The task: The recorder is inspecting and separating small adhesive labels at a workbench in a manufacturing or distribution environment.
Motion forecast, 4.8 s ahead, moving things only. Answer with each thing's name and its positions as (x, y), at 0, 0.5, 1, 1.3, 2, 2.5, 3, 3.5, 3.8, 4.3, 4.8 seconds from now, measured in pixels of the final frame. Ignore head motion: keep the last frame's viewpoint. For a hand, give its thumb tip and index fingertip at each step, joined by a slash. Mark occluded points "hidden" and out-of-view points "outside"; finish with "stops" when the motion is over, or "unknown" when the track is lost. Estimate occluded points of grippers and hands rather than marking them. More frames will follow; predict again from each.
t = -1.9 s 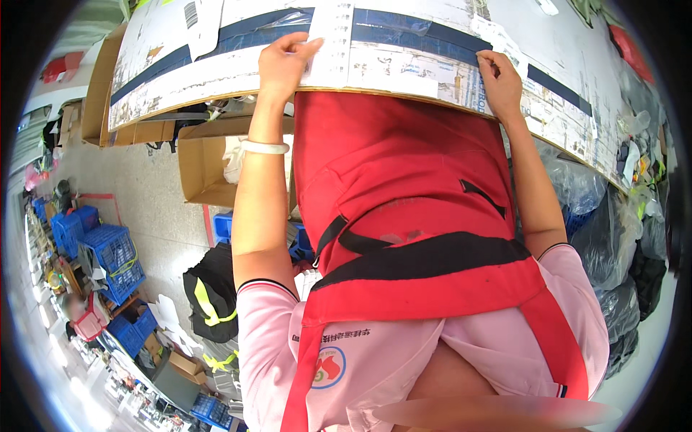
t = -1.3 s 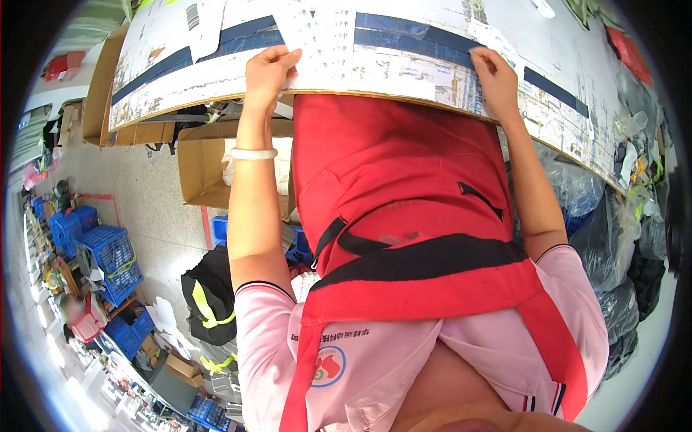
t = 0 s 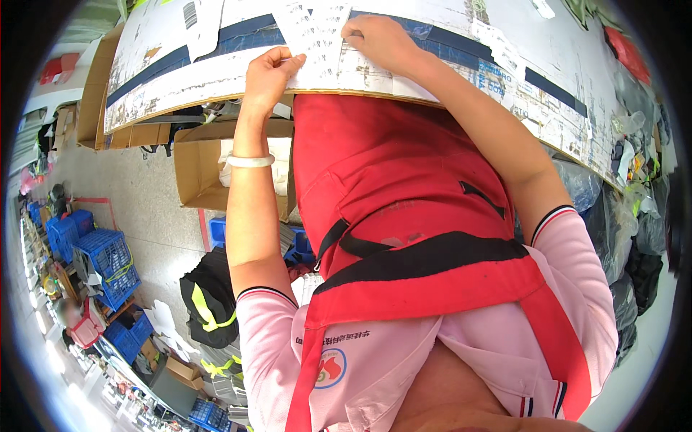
short barcode label backing strip: (299, 39) (342, 103) (365, 141) (374, 151) (386, 160) (393, 155) (386, 159) (386, 162) stops
small barcode sticker: hidden hidden (360, 117) (374, 131) (388, 144) (398, 136) (447, 89) stops
left hand: (303, 58)/(303, 61) (336, 126)/(337, 123) (363, 124)/(366, 121) (380, 139)/(382, 133) (396, 149)/(397, 133) (402, 146)/(402, 140) (384, 148)/(386, 147) stops
right hand: (353, 38)/(349, 35) (350, 93)/(348, 95) (381, 135)/(378, 134) (399, 126)/(393, 125) (401, 149)/(388, 149) (413, 132)/(407, 136) (434, 105)/(434, 54) (433, 103)/(432, 58) (427, 97)/(426, 65) (429, 100)/(427, 63) (400, 95)/(390, 59)

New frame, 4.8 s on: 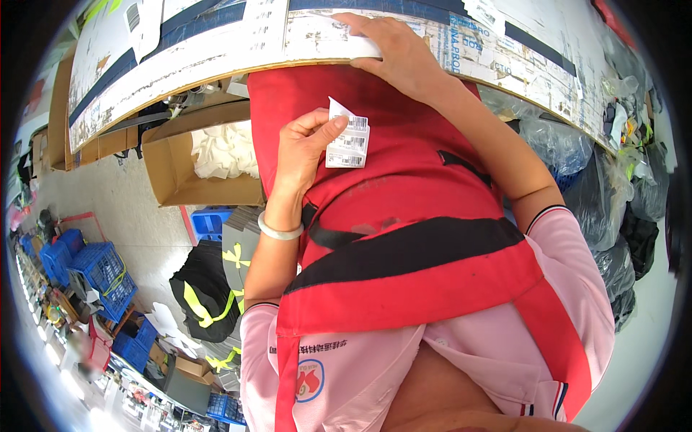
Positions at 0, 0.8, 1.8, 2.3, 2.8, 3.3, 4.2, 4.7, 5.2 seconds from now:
small barcode sticker: (410, 48) (409, 48) (378, 40) (372, 43) (372, 44) (370, 46) (394, 39) (480, 15) hidden
small barcode sticker: (355, 124) (353, 122) (353, 122) (351, 120) (353, 120) (353, 120) (354, 122) (355, 112) (354, 109)
right hand: (359, 59)/(342, 20) (397, 67)/(388, 12) (394, 38)/(393, 36) (383, 38)/(385, 42) (385, 37)/(390, 48) (384, 38)/(391, 49) (409, 31)/(411, 36) (495, 16)/(506, 22) (367, 102)/(365, 104)

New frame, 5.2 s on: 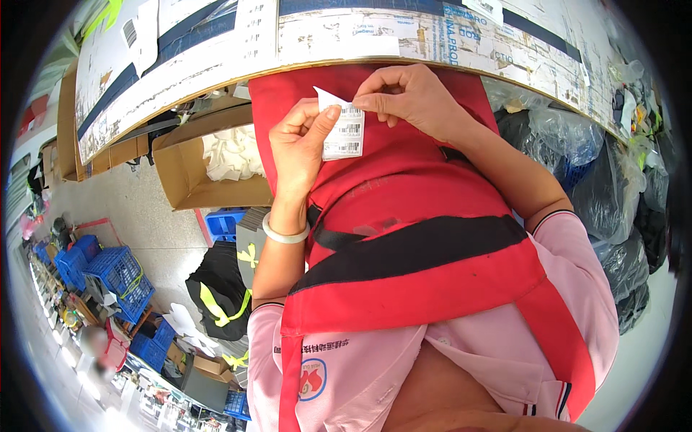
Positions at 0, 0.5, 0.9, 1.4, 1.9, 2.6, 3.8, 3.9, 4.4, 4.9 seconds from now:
small barcode sticker: (349, 110) (337, 88) (368, 42) (365, 44) (361, 44) (483, 2) hidden hidden hidden hidden
small barcode sticker: hidden (327, 119) (335, 123) (334, 123) (334, 120) hidden (347, 104) (353, 66) (365, 44) (362, 47)
left hand: (333, 111)/(337, 109) (304, 92)/(317, 99) (314, 95)/(324, 106) (315, 95)/(325, 105) (314, 95)/(323, 106) (297, 103)/(310, 104) (333, 112)/(343, 112) (321, 100)/(340, 109) stops
right hand: (361, 103)/(360, 104) (365, 84)/(363, 81) (379, 35)/(381, 40) (380, 35)/(383, 42) (375, 36)/(381, 43) (485, 10)/(491, 3) (361, 89)/(360, 90) (370, 62)/(369, 67) (375, 36)/(380, 41) (371, 38)/(379, 44)

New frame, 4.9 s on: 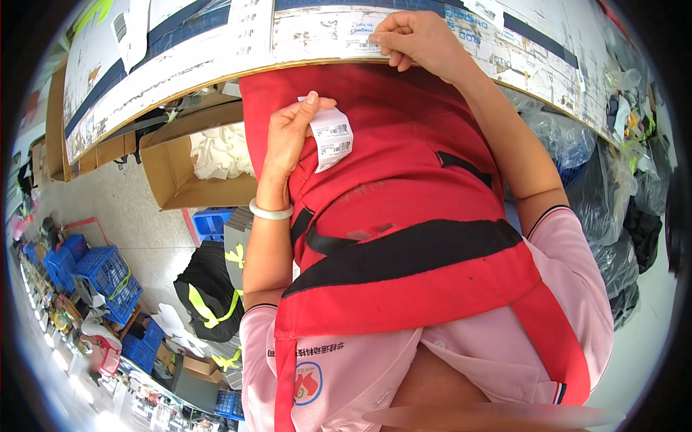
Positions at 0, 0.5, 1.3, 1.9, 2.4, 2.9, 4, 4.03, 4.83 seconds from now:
short barcode label backing strip: (331, 133) (329, 134) (320, 131) (326, 124) (329, 122) (333, 133) (320, 136) (321, 136) (326, 114)
small barcode sticker: (362, 45) (359, 46) (476, 10) hidden hidden hidden hidden hidden hidden
small barcode sticker: (333, 131) (332, 130) (328, 122) (325, 114) (350, 72) (363, 44) (417, 18) (435, 13) hidden
small barcode sticker: hidden hidden hidden hidden hidden (340, 142) (329, 146) (330, 146) (341, 125)
small barcode sticker: hidden hidden hidden hidden hidden (348, 160) (338, 163) (339, 162) (351, 142)
left hand: (312, 96)/(332, 105) (311, 96)/(330, 104) (313, 126)/(316, 107) (335, 126)/(336, 110) (313, 103)/(333, 114) (312, 100)/(330, 111) (295, 100)/(319, 107) (292, 101)/(317, 107) (325, 112)/(330, 101)
right hand: (372, 36)/(379, 43) (367, 39)/(375, 44) (479, 12)/(491, 15) (350, 114)/(348, 118) (371, 67)/(368, 68) (377, 35)/(377, 39) (444, 18)/(438, 21) (460, 14)/(452, 16) (358, 128)/(357, 130)

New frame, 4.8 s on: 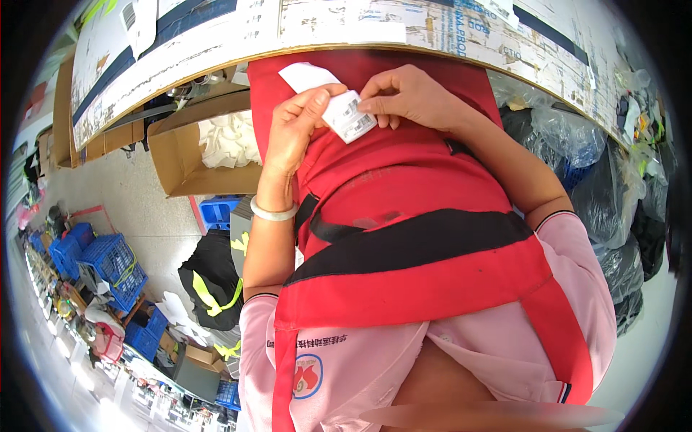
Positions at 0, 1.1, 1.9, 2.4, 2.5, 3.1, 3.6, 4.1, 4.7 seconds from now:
short barcode label backing strip: (331, 99) (328, 108) (327, 109) (323, 107) (323, 107) (331, 108) (334, 116) (332, 123) hidden
blank white paper slip: (379, 32) (379, 32) (379, 32) (379, 32) (379, 32) (379, 32) (379, 32) (379, 32) (417, 35)
small barcode sticker: (346, 110) (369, 31) (366, 32) (388, 23) (411, 18) (374, 88) (359, 102) (493, 2) (496, 7)
small barcode sticker: (356, 127) (344, 137) (343, 137) (339, 135) (339, 137) (357, 147) (353, 157) (347, 157) hidden
left hand: (330, 98)/(336, 87) (325, 89)/(336, 102) (328, 92)/(336, 100) (320, 92)/(333, 99) (318, 92)/(331, 98) (327, 105)/(339, 105) (340, 112)/(345, 106) (331, 108)/(339, 112) unknown
right hand: (363, 113)/(363, 116) (385, 22)/(386, 27) (385, 27)/(387, 31) (409, 17)/(406, 25) (433, 13)/(428, 22) (395, 67)/(393, 77) (379, 82)/(370, 70) (509, 7)/(511, 8) (443, 33)/(434, 24)

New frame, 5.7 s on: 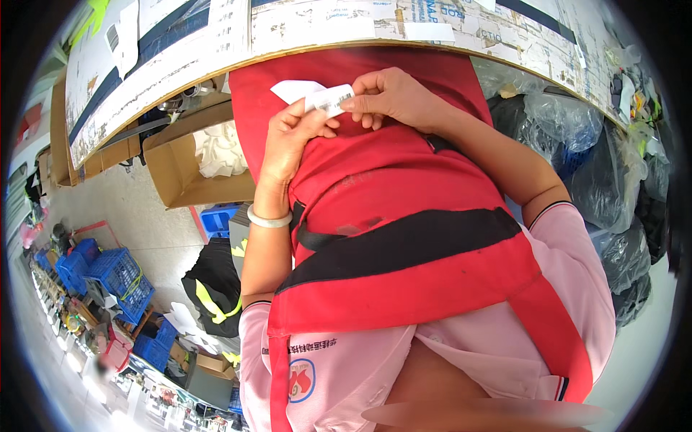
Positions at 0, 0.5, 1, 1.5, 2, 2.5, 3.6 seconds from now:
short barcode label backing strip: (308, 97) (325, 100) (327, 117) (325, 118) hidden hidden hidden
small barcode sticker: (332, 100) (341, 103) (468, 35) (476, 42) (430, 22) (425, 27) (417, 31)
left hand: (321, 108)/(332, 104) (330, 107)/(336, 114) (302, 94)/(332, 119) (306, 98)/(331, 119) unknown
right hand: (347, 111)/(353, 117) (361, 94)/(360, 94) (456, 26)/(456, 4) (455, 29)/(457, 8) (448, 25)/(444, 27) (442, 23)/(439, 29) (435, 28)/(434, 33)

